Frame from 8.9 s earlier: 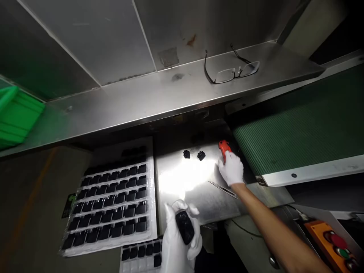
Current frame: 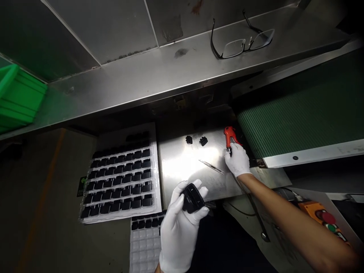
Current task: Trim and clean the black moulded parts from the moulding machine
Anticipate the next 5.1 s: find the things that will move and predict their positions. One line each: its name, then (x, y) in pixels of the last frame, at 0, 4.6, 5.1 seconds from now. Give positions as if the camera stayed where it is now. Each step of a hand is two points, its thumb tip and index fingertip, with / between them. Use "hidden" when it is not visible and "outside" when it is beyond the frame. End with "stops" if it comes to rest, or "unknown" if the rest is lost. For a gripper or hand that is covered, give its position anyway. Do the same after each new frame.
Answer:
black moulded part: (193, 197) hidden outside

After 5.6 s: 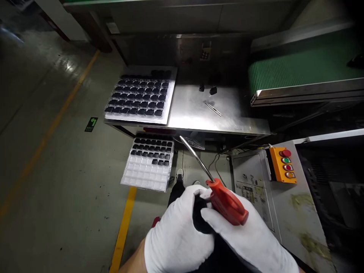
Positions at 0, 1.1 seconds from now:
red air blow gun: (225, 201) (215, 170)
black moulded part: (201, 213) (174, 188)
left hand: (209, 222)/(211, 195) (177, 195)/(183, 181)
right hand: (204, 209)/(205, 211) (196, 172)/(199, 171)

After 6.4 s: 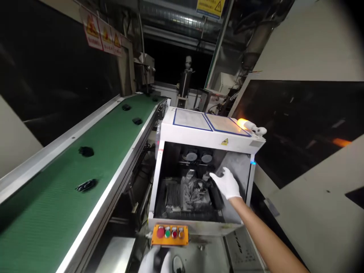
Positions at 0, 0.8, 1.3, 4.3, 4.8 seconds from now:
black moulded part: hidden hidden hidden (183, 197) outside
left hand: (174, 216)/(167, 211) (196, 166)/(192, 165) (197, 166)/(192, 164) (187, 199)/(181, 203) unknown
right hand: (211, 174)/(222, 169) (207, 167)/(207, 166) (207, 167)/(205, 165) unknown

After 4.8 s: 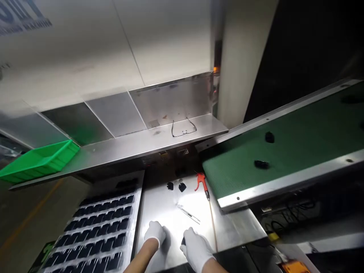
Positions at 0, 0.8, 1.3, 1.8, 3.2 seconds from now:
black moulded part: (170, 186) (165, 179) (217, 205) outside hidden
black moulded part: (182, 187) (175, 184) (231, 219) outside hidden
black moulded part: (256, 259) (157, 224) stops
black moulded part: (184, 241) (172, 224) stops
right hand: (186, 248)/(185, 240) (177, 188)/(178, 184) unknown

